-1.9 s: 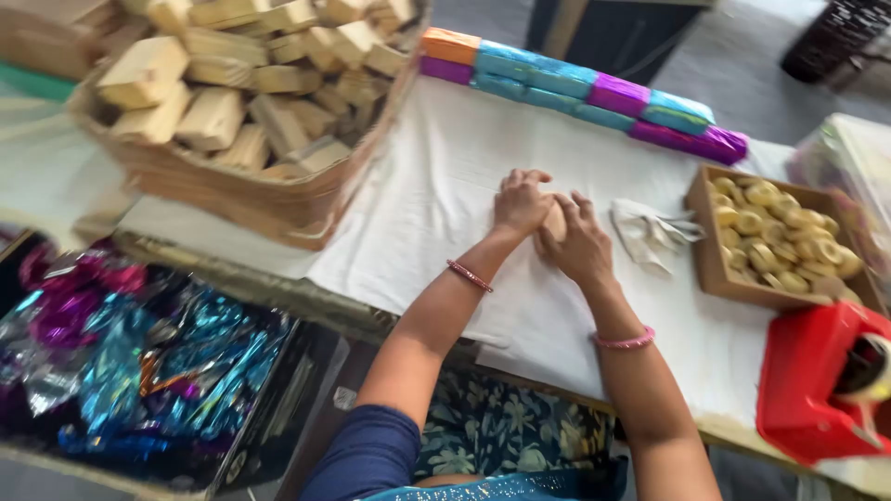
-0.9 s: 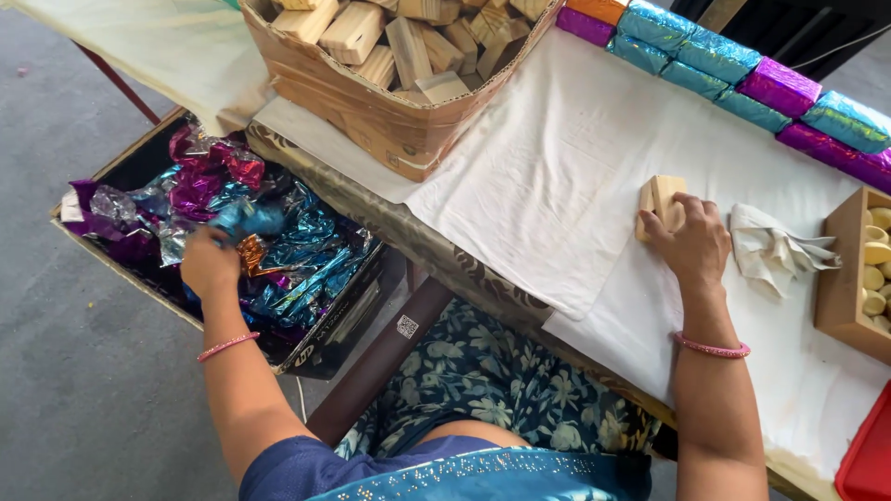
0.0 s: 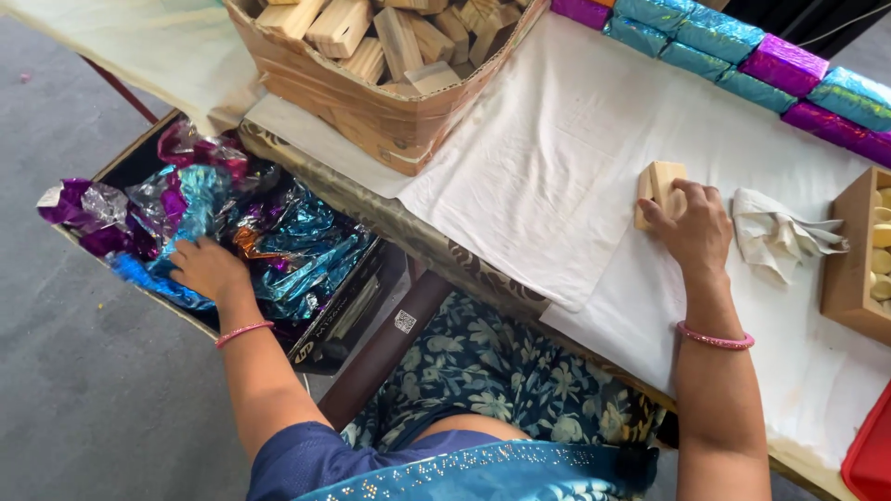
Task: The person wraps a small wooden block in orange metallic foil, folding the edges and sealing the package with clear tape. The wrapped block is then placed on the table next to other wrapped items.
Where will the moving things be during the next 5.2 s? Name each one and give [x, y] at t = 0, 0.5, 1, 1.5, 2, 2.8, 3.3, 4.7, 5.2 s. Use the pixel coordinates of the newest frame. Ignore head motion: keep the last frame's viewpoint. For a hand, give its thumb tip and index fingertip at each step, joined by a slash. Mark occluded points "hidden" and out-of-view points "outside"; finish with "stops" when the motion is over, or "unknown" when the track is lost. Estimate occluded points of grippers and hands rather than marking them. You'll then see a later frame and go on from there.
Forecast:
small wooden block: [661, 193] [662, 197] [662, 198] [683, 203] [683, 203] [683, 203] hidden [731, 180] [662, 189]
orange metallic foil sheet: [246, 242] [259, 243] [265, 197] [352, 216] [386, 236] [613, 185] [637, 199] [637, 178] [666, 208]
left hand: [220, 252]/[206, 248] [260, 234]/[252, 246] [275, 213]/[267, 212] [355, 240]/[344, 238] [346, 249]/[346, 232] [328, 295]/[326, 289] [457, 258]/[441, 225] [622, 151]/[628, 152] [644, 203]/[651, 187]
right hand: [643, 203]/[679, 185] [646, 205]/[683, 186] [647, 207]/[683, 186] [417, 303]/[405, 244] [415, 248]/[400, 236] [655, 176]/[662, 180] [655, 184]/[701, 171] [688, 213]/[718, 198] [648, 214]/[684, 182]

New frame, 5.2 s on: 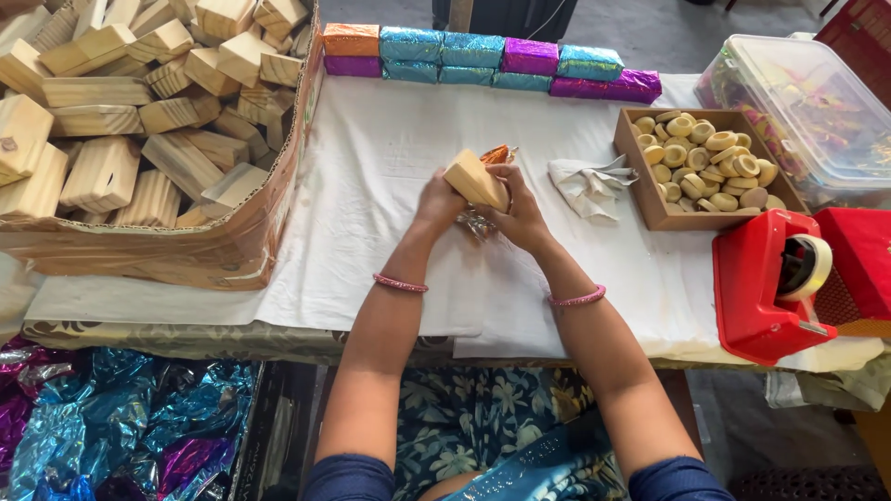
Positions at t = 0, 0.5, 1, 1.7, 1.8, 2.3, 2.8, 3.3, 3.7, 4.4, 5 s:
small wooden block: [475, 181] [471, 208] [469, 209] [477, 212] [477, 214] [481, 210] [488, 212] [483, 210] stops
left hand: [473, 195]/[472, 179] [445, 188]/[447, 168] [475, 231]/[464, 217] [476, 234]/[474, 223] [473, 233]/[469, 225] [473, 237]/[467, 228] [473, 241]/[471, 232] [478, 177]/[476, 181] [469, 173]/[461, 154] [440, 156]/[421, 127] [431, 175]/[433, 173]
right hand: [476, 205]/[489, 168] [488, 234]/[481, 202] [484, 245]/[481, 233] [485, 241]/[492, 222] [490, 237]/[490, 220] [495, 234]/[499, 225] [525, 235]/[533, 226] [518, 175]/[517, 178] [486, 166]/[484, 165] [520, 163]/[531, 132] [495, 229]/[486, 191]

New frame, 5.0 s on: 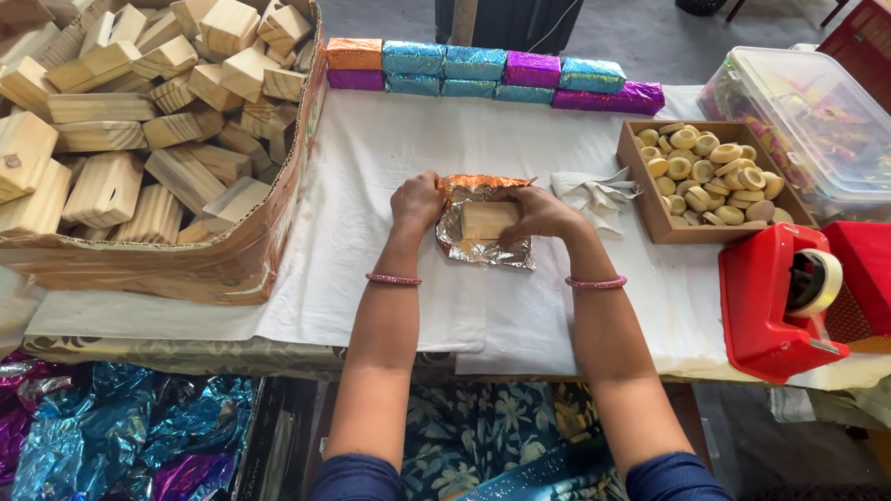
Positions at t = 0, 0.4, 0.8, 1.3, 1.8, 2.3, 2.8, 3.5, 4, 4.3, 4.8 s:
left hand: [438, 187]/[439, 185] [441, 193]/[442, 186] [445, 190]/[442, 185] [450, 188]/[440, 195] [445, 205]/[458, 194] [444, 202]/[453, 197] [445, 194]/[446, 190] [438, 198]/[437, 195] [474, 227]/[479, 197] [482, 238]/[485, 208] [476, 248]/[486, 206]
right hand: [503, 243]/[493, 204] [501, 241]/[501, 203] [500, 240]/[501, 206] [488, 240]/[493, 204] [483, 239]/[490, 195] [481, 240]/[486, 195] [485, 239]/[490, 197] [485, 240]/[488, 201] [480, 247]/[498, 213] [497, 256]/[496, 236] [510, 208]/[510, 200]

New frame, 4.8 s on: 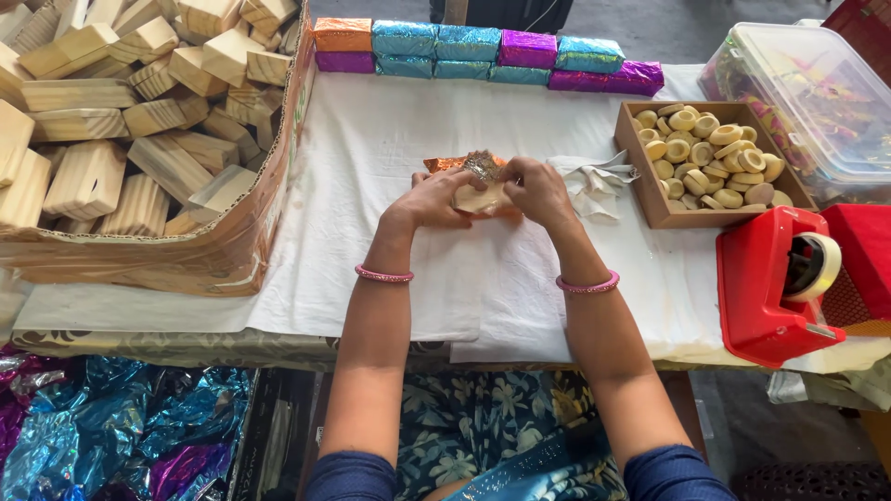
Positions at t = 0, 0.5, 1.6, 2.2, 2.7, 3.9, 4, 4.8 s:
left hand: [471, 231]/[481, 188] [471, 223]/[477, 188] [479, 189]/[471, 185] [479, 187]/[473, 172] [475, 195]/[472, 176] [453, 193]/[441, 183] [452, 184]/[443, 175] [445, 192]/[422, 185]
right hand: [506, 191]/[506, 183] [496, 211]/[493, 182] [524, 198]/[526, 181] [486, 220]/[478, 196] [487, 223]/[476, 187] [491, 237]/[481, 200] stops

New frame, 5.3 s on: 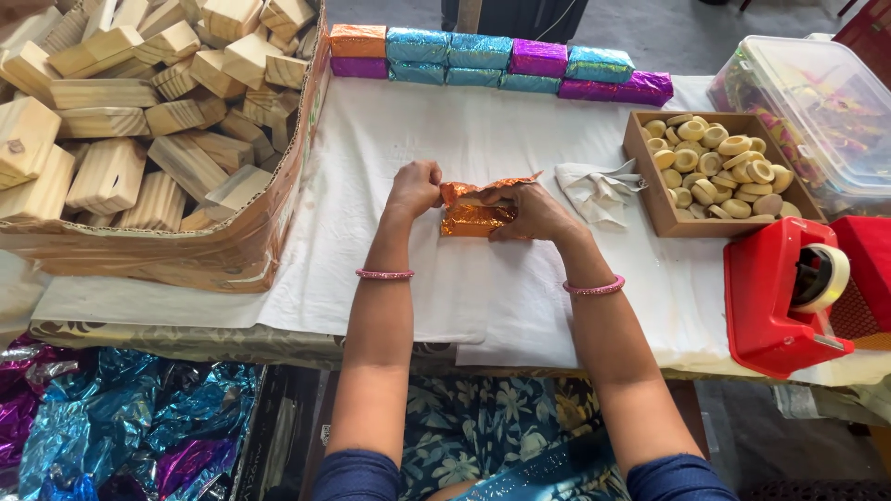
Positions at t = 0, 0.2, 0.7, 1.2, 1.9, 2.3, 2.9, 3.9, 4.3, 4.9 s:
small wooden block: [475, 216] [476, 216] [475, 218] [474, 217] [487, 210] [491, 215] [485, 218] [491, 207] [490, 208] [484, 217]
orange metallic foil sheet: [479, 207] [479, 209] [478, 208] [477, 208] [488, 187] [491, 193] [486, 198] [491, 200] [490, 203] [484, 217]
left hand: [439, 190]/[438, 184] [435, 185]/[446, 188] [438, 217]/[443, 213] [434, 214]/[430, 212] [490, 214]/[476, 193] [493, 207]/[478, 198] [484, 192]/[471, 198] [494, 207]/[475, 192] [499, 198]/[477, 193] [490, 197]/[465, 205]
right hand: [494, 243]/[486, 204] [494, 243]/[485, 205] [491, 242]/[484, 205] [490, 240]/[484, 204] [493, 225]/[484, 184] [498, 198]/[493, 188] [499, 225]/[493, 203] [509, 188]/[504, 176] [501, 202]/[495, 189] [500, 189]/[504, 194]

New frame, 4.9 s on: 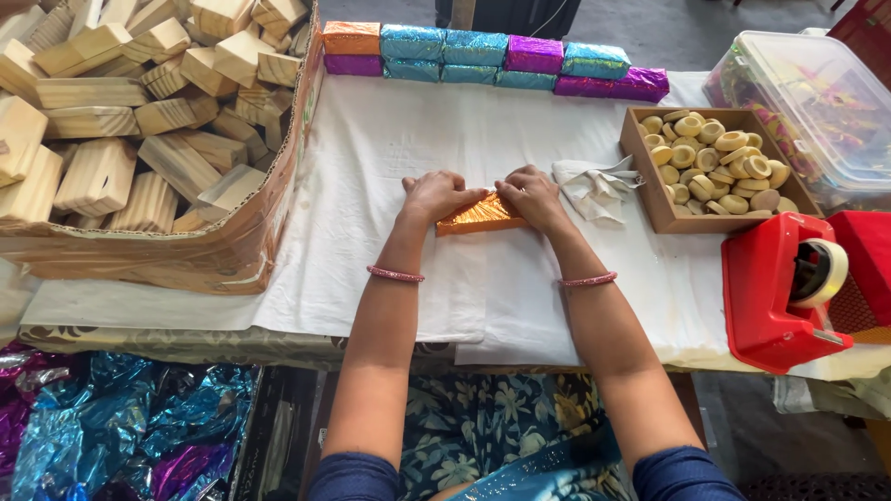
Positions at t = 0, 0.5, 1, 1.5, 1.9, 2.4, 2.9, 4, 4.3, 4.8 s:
small wooden block: [482, 213] [487, 220] [486, 202] [485, 196] [479, 195] [480, 195] [487, 193] [478, 193] [478, 195] [492, 193]
orange metallic foil sheet: [482, 213] [487, 220] [486, 200] [485, 194] [479, 192] [480, 194] [494, 193] [475, 193] [475, 195] [495, 193]
left hand: [487, 193]/[462, 202] [488, 195]/[468, 206] [492, 193]/[478, 177] [488, 193]/[476, 182] [476, 193]/[469, 182] [474, 196]/[468, 188] [473, 196]/[465, 188] [456, 183]/[462, 160] [460, 171]/[450, 142] [486, 197]/[492, 173]
right hand: [497, 185]/[501, 190] [495, 191]/[500, 197] [502, 174]/[505, 172] [507, 186]/[506, 183] [481, 200]/[481, 177] [495, 173]/[491, 175] [609, 137]/[618, 118] [492, 197]/[486, 171] [493, 197]/[488, 171] [515, 179]/[512, 166]

